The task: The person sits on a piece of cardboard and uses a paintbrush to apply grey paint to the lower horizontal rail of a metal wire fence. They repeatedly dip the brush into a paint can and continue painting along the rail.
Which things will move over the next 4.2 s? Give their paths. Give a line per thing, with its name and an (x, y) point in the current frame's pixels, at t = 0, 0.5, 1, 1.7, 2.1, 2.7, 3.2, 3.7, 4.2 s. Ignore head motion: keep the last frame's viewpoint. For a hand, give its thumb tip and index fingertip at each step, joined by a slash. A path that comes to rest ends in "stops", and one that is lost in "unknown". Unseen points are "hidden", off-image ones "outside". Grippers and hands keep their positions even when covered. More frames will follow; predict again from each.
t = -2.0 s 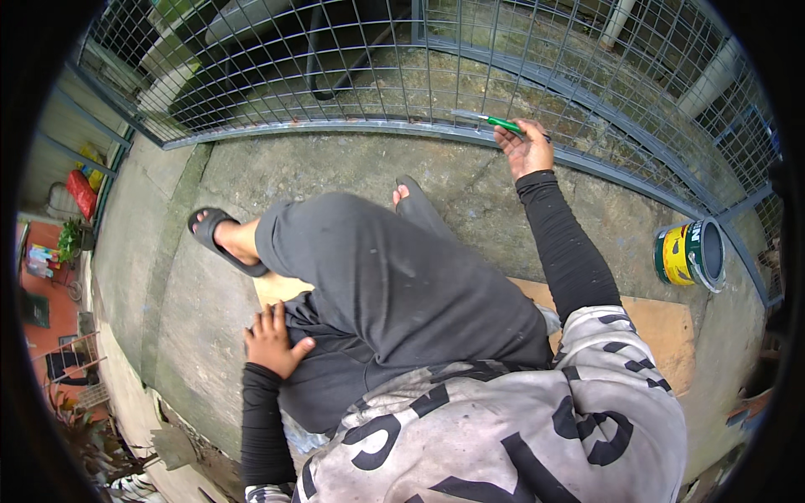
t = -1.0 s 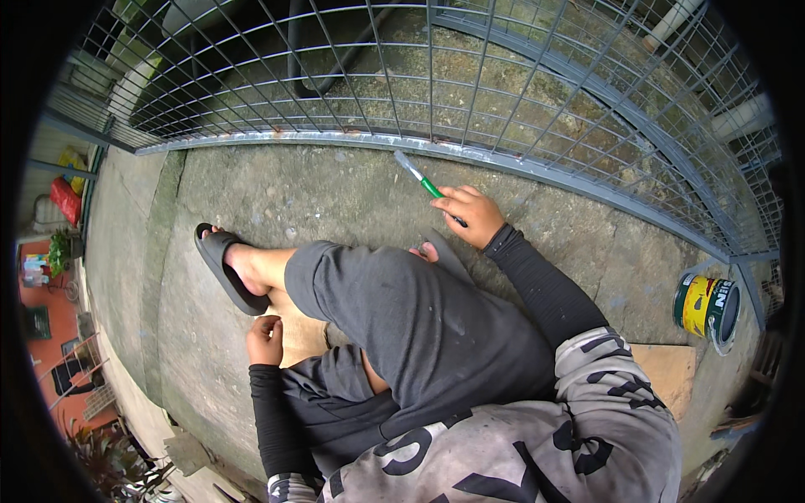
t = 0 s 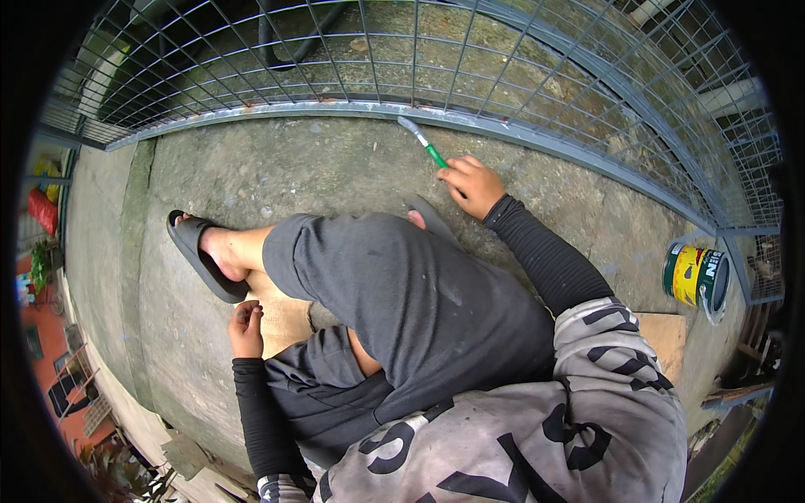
green-handled paintbrush: (433, 152) (573, 204) (482, 155) (557, 158) (536, 159) (543, 141) (527, 125) (513, 118) (508, 118)
right hand: (453, 186)/(443, 175) (554, 224)/(559, 215) (465, 184)/(470, 174) (564, 163)/(566, 161) (553, 154)/(549, 158) (553, 126)/(554, 145) (535, 107)/(540, 127) (520, 99)/(524, 118) (515, 109)/(520, 126)

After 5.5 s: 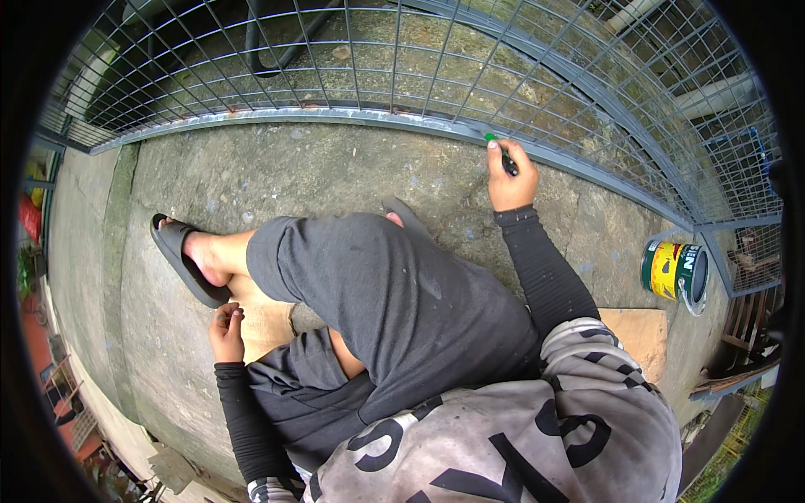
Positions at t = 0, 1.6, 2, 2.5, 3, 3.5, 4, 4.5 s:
green-handled paintbrush: (493, 142) (468, 143) (468, 122) (454, 136) (452, 141) (433, 134) (439, 137) (441, 137)
right hand: (493, 143)/(495, 144) (475, 144)/(468, 142) (473, 112)/(469, 118) (441, 132)/(448, 129) (439, 157)/(446, 156) (422, 151)/(428, 146) (430, 157)/(434, 149) (440, 145)/(438, 142)

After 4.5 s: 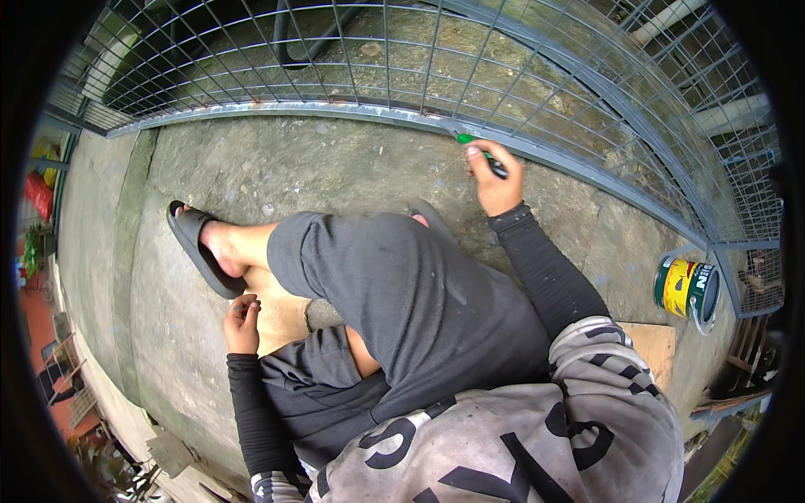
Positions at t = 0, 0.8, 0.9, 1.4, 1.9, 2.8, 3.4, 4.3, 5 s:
green-handled paintbrush: (469, 142) (443, 125) (435, 120) (436, 137) (421, 132) (442, 137) (476, 138) (486, 138) (402, 123)
right hand: (468, 151)/(466, 147) (427, 120)/(431, 119) (423, 126)/(429, 123) (426, 144)/(432, 143) (403, 142)/(415, 143) (430, 145)/(434, 141) (475, 139)/(476, 138) (493, 133)/(488, 134) (388, 123)/(392, 122)

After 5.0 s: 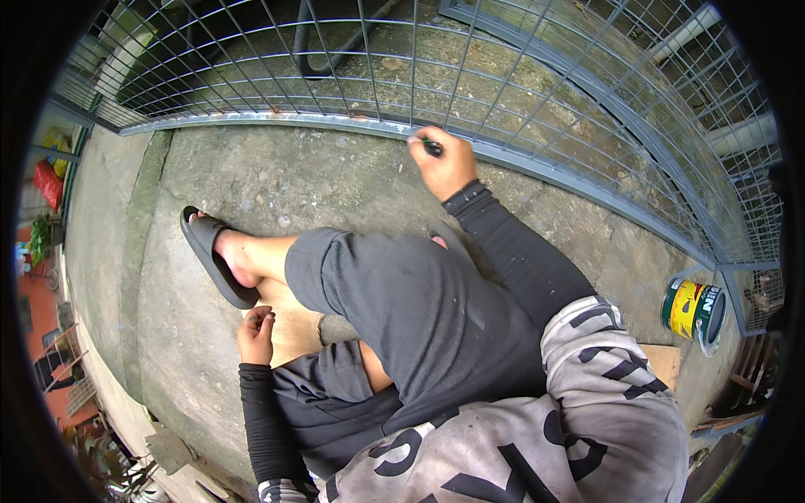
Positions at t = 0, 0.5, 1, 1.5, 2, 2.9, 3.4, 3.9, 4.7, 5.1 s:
green-handled paintbrush: (425, 142) (455, 148) (359, 134) (456, 161) (397, 143) (399, 136) (392, 132) (413, 135) (398, 134) (544, 194)
right hand: (411, 142)/(415, 141) (452, 148)/(456, 144) (349, 142)/(353, 136) (453, 188)/(456, 180) (394, 159)/(401, 156) (384, 186)/(386, 182) (399, 162)/(394, 153) (425, 158)/(422, 151) (404, 150)/(399, 145) (543, 214)/(546, 199)

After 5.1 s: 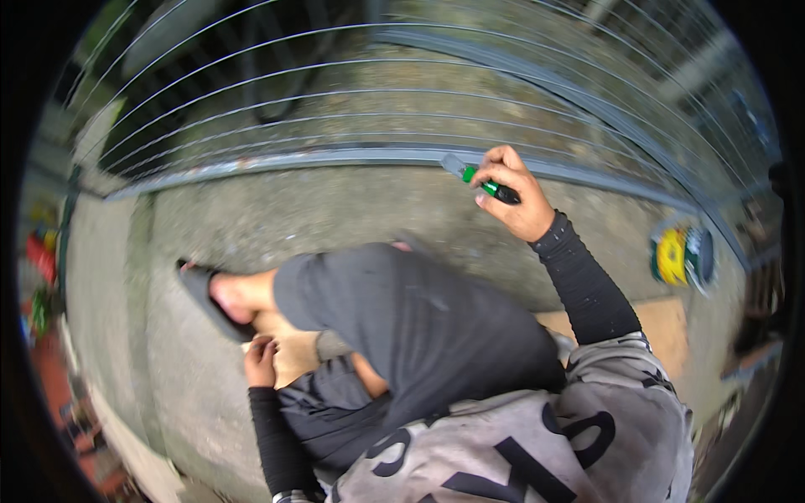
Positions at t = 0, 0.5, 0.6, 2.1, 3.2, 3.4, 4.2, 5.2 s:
green-handled paintbrush: (475, 179) (732, 242) (711, 242) (696, 246) (696, 246) (699, 248) (696, 249) (665, 235)
green and yellow paint can: (682, 257) (682, 257) (682, 257) (675, 248) (678, 249) (679, 250) (671, 264) (635, 245)
left hand: (270, 343)/(271, 340) (279, 360)/(282, 355) (265, 369)/(273, 360) (264, 373)/(270, 364) (273, 373)/(271, 357) (273, 372)/(272, 356) (272, 367)/(273, 356) (277, 373)/(276, 360)
right hand: (479, 196)/(478, 182) (740, 234)/(739, 242) (720, 232)/(718, 237) (700, 241)/(701, 238) (710, 229)/(706, 240) (715, 231)/(709, 241) (716, 235)/(708, 244) (696, 224)/(686, 232)

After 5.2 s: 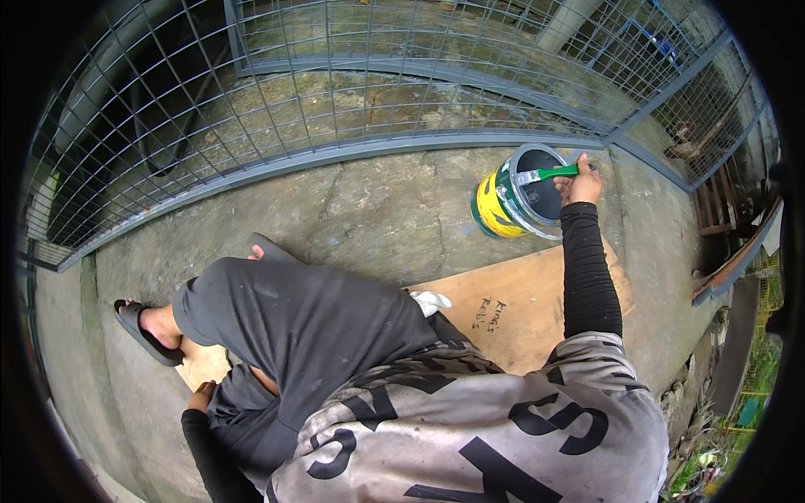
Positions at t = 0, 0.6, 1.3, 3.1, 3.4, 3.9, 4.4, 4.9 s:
green-handled paintbrush: (551, 174) (503, 167) (484, 179) (551, 168) (552, 150) (481, 95) (260, 166) (181, 196)
green and yellow paint can: (519, 194) (477, 195) (477, 195) (477, 195) (477, 195) (477, 195) (477, 195) hidden
left hand: (214, 393)/(213, 382) (218, 390)/(219, 382) (217, 392)/(218, 383) (219, 389)/(221, 384) (222, 388)/(223, 381) (225, 387)/(227, 382) (230, 379)/(233, 384) (225, 371)/(230, 368)
right hand: (584, 151)/(576, 163) (540, 133)/(533, 146) (480, 185)/(475, 180) (566, 143)/(569, 144) (580, 124)/(577, 125) (518, 91)/(502, 97) (282, 146)/(273, 150) (195, 184)/(191, 182)

